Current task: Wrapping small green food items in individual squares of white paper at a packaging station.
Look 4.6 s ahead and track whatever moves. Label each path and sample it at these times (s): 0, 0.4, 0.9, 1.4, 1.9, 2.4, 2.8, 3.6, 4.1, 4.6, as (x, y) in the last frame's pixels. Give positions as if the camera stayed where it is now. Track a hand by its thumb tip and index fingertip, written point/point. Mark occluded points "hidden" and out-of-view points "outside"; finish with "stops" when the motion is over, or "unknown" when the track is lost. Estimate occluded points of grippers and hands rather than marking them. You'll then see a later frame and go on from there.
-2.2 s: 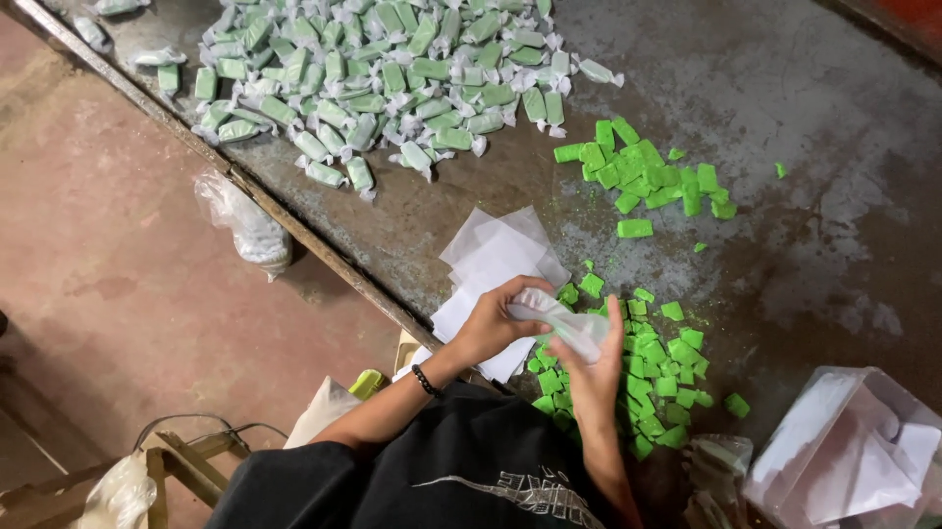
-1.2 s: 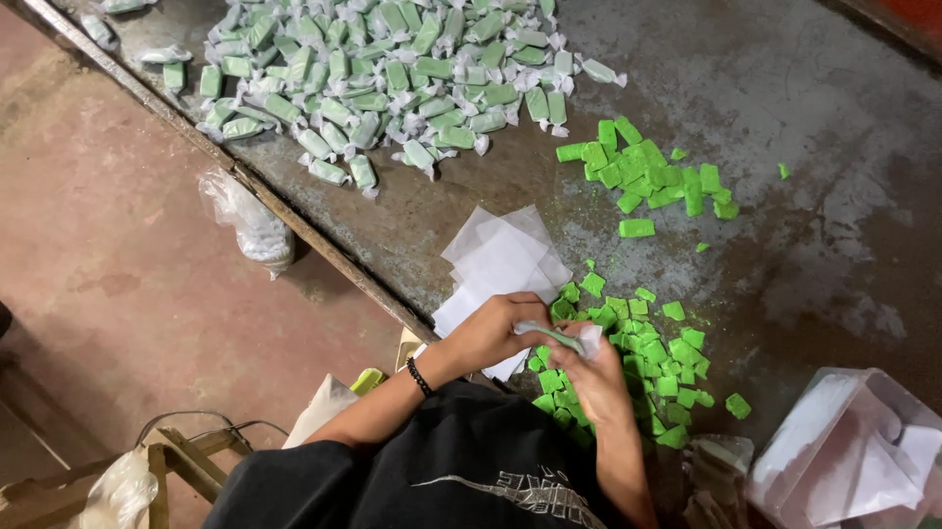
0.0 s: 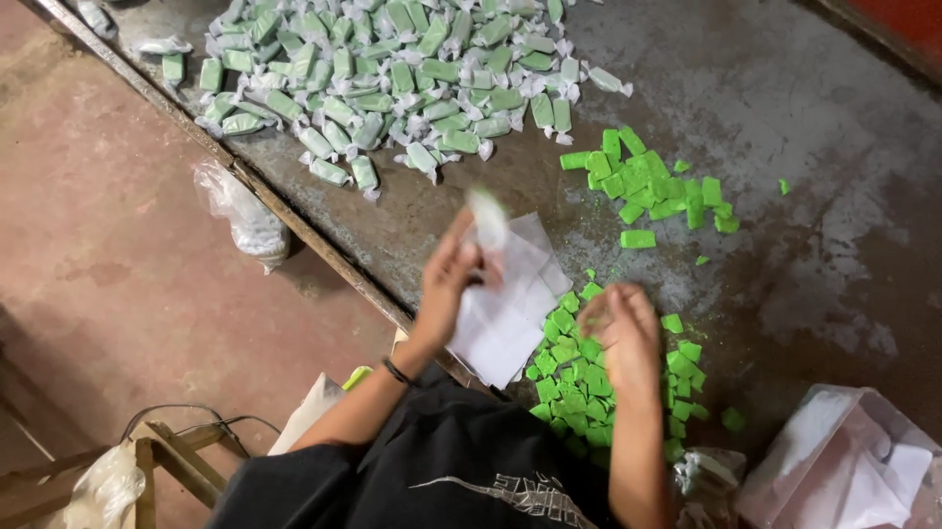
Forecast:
green rectangular candy: (637, 238) (618, 262) (568, 295) (554, 313) (550, 321) (554, 314) (548, 316) (553, 320) stops
white paper wrapper: hidden (502, 276) (539, 290) (563, 316) (565, 314) (563, 306) (556, 310) (553, 317) (561, 322) (566, 312)
left hand: (474, 245)/(472, 209) (477, 246)/(460, 239) (538, 292)/(546, 293) (540, 309)/(537, 296) (537, 306)/(530, 297) (545, 304)/(536, 285) (539, 305)/(531, 286) (522, 330)/(533, 275) (547, 328)/(537, 316) (529, 304)/(524, 265)
right hand: (616, 293)/(608, 293) (606, 272)/(618, 251) (584, 305)/(591, 293) (564, 325)/(567, 317) (569, 322)/(568, 314) (565, 321)/(562, 322) (562, 321)/(559, 320) (573, 333)/(573, 326) (553, 350)/(574, 338) (574, 327)/(627, 289)

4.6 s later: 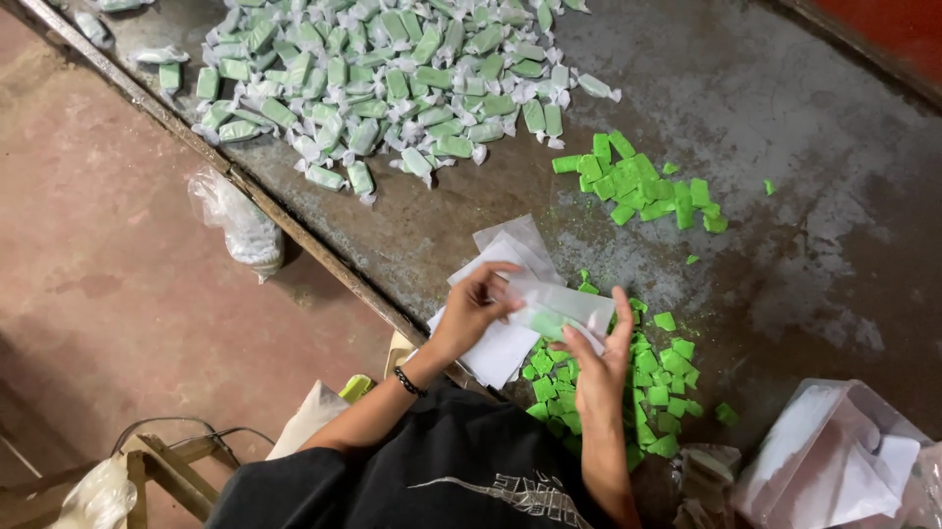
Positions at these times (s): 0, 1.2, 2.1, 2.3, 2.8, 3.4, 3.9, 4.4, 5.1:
green rectangular candy: (549, 323) (559, 347) (554, 330) (559, 341) hidden hidden hidden hidden hidden
white paper wrapper: (559, 313) (562, 345) (554, 330) (559, 341) hidden hidden hidden hidden hidden
green rectangular candy: hidden hidden hidden hidden hidden (620, 214) (585, 276) (592, 285) (538, 293)
white paper wrapper: hidden hidden hidden hidden hidden (495, 277) (495, 277) (514, 287) (513, 272)
left hand: (523, 306)/(518, 267) (552, 366)/(548, 342) (536, 320)/(528, 336) (544, 345)/(526, 350) (484, 273)/(489, 242) (463, 269)/(451, 248) (466, 264)/(458, 258) (488, 276)/(476, 274) (499, 281)/(508, 272)
right hand: (568, 327)/(618, 289) (576, 337)/(570, 330) (586, 323)/(589, 324) (588, 321)/(601, 326) (625, 250)/(620, 239) (628, 230)/(623, 215) (602, 280)/(580, 267) (579, 300)/(600, 285) (551, 301)/(548, 297)

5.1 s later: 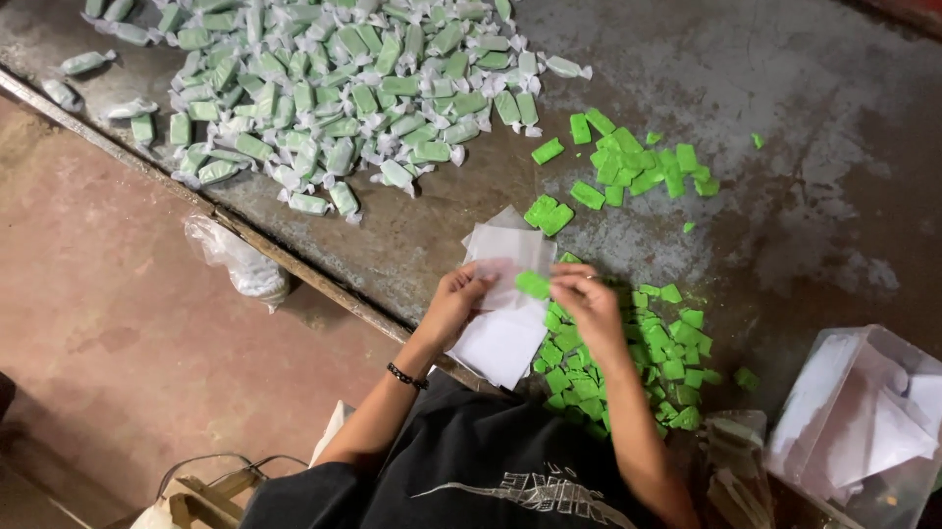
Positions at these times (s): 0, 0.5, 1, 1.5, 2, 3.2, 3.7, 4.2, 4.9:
green rectangular candy: (534, 285) (533, 298) (537, 299) (535, 308) (535, 317) (550, 322) (547, 336) hidden hidden
white paper wrapper: (508, 267) (533, 289) (541, 295) (551, 311) (542, 302) (550, 322) (547, 337) hidden hidden
green rectangular candy: (540, 212) (540, 212) (540, 212) (540, 212) (540, 212) (540, 212) (540, 212) (540, 212) (568, 207)
left hand: (494, 279)/(502, 268) (523, 293)/(516, 279) (523, 290)/(517, 270) (537, 319)/(525, 314) (541, 307)/(513, 254) (533, 334)/(538, 319) (541, 347)/(523, 350) (489, 269)/(461, 250) (478, 270)/(466, 263)
right hand: (549, 291)/(546, 287) (566, 293)/(569, 260) (548, 302)/(551, 292) (537, 322)/(539, 308) (545, 325)/(589, 282) (569, 314)/(572, 318) (558, 314)/(569, 315) (544, 239)/(560, 202) (550, 228)/(559, 209)

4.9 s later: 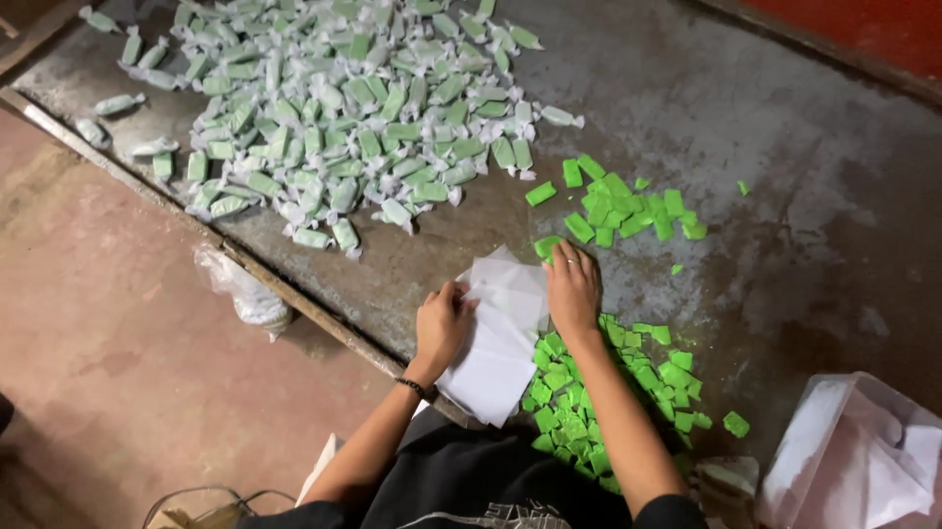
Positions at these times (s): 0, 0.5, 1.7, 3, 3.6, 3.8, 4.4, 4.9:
green rectangular candy: (548, 247) (644, 257) (547, 332) (560, 345) (546, 358) (541, 363) (547, 374) (555, 365)
white paper wrapper: (497, 312) (504, 310) (540, 307) (564, 343) (555, 350) (553, 349) (550, 366) (555, 365)
green rectangular candy: (561, 251) (655, 271) (624, 278) stops
left hand: (475, 303)/(462, 295) (480, 303)/(467, 306) (546, 326)/(533, 302) (510, 347)/(521, 295) (548, 348)/(537, 338) (549, 352)/(543, 310) (550, 366)/(551, 355) (544, 371)/(544, 358)
right hand: (545, 263)/(553, 245) (632, 273)/(652, 261) (545, 341)/(588, 294) (581, 346)/(580, 340) (570, 365)/(613, 328) (549, 361)/(597, 317) (554, 373)/(556, 362) (573, 373)/(573, 363)

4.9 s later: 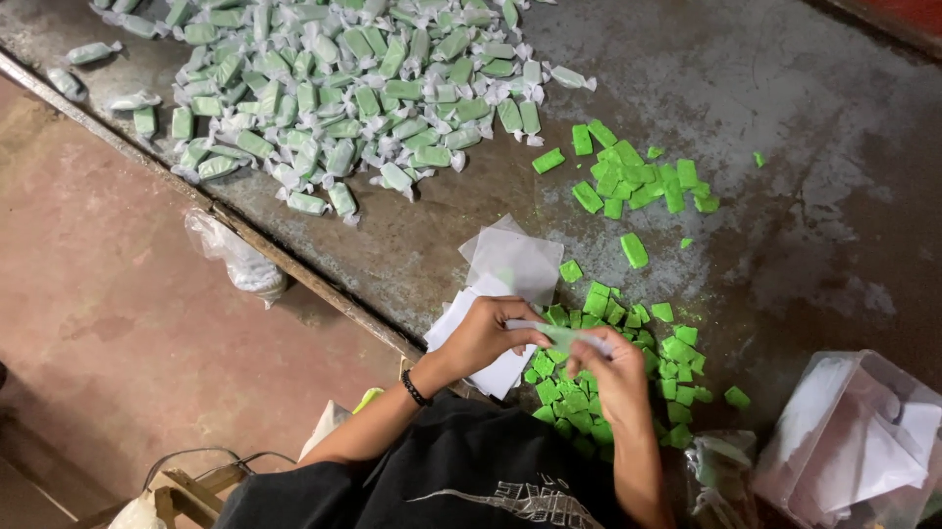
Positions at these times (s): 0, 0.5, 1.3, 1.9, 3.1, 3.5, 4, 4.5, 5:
green rectangular candy: (559, 336) (567, 340) (350, 95) hidden hidden hidden hidden hidden hidden
white paper wrapper: (559, 336) (564, 340) (350, 95) hidden hidden hidden hidden hidden hidden
green rectangular candy: (633, 250) (633, 250) (633, 250) (539, 284) (538, 300) (540, 307) (544, 318) (558, 318) (554, 336)
white paper wrapper: (518, 263) (518, 263) (517, 265) (518, 268) (543, 296) (547, 307) (557, 316) (556, 311) (556, 333)
left hand: (548, 343)/(548, 329) (550, 349)/(542, 349) (493, 264)/(470, 245) (511, 287)/(501, 271) (529, 302)/(519, 271) (536, 308)/(526, 290) (539, 340)/(546, 319) (547, 313)/(528, 307) (543, 344)/(549, 325)
right hand: (576, 345)/(575, 335) (597, 334)/(600, 332) (615, 280)/(614, 275) (550, 308)/(555, 282) (551, 310)/(555, 299) (544, 318)/(553, 304) (553, 322)/(564, 306) (574, 316)/(589, 317) (566, 322)/(574, 322)

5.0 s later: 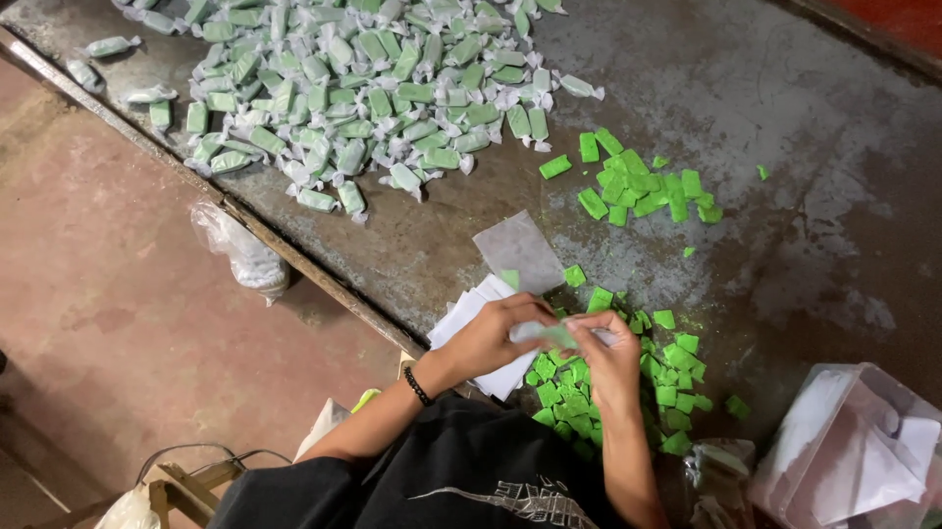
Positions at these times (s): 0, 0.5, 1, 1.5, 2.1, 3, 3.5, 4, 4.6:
green rectangular candy: (592, 203) (592, 203) (592, 203) (588, 224) (561, 280) (565, 298) (571, 306) (562, 308) (562, 323)
white paper wrapper: (518, 254) (518, 254) (518, 254) (529, 250) (557, 270) (571, 291) (579, 298) (563, 300) (564, 321)
left hand: (548, 344)/(555, 326) (548, 345)/(558, 318) (551, 355)/(538, 344) (503, 247)/(485, 228) (551, 280)/(537, 243) (560, 301)/(553, 258) (557, 319)/(556, 311) (552, 299)/(537, 294) (554, 309)/(559, 299)
right hand: (570, 325)/(578, 324) (591, 322)/(587, 318) (568, 304)/(582, 306) (579, 254)/(583, 245) (562, 298)/(608, 273) (568, 312)/(575, 304) (570, 315)/(571, 306) (575, 321)/(627, 298) (586, 320)/(590, 316)

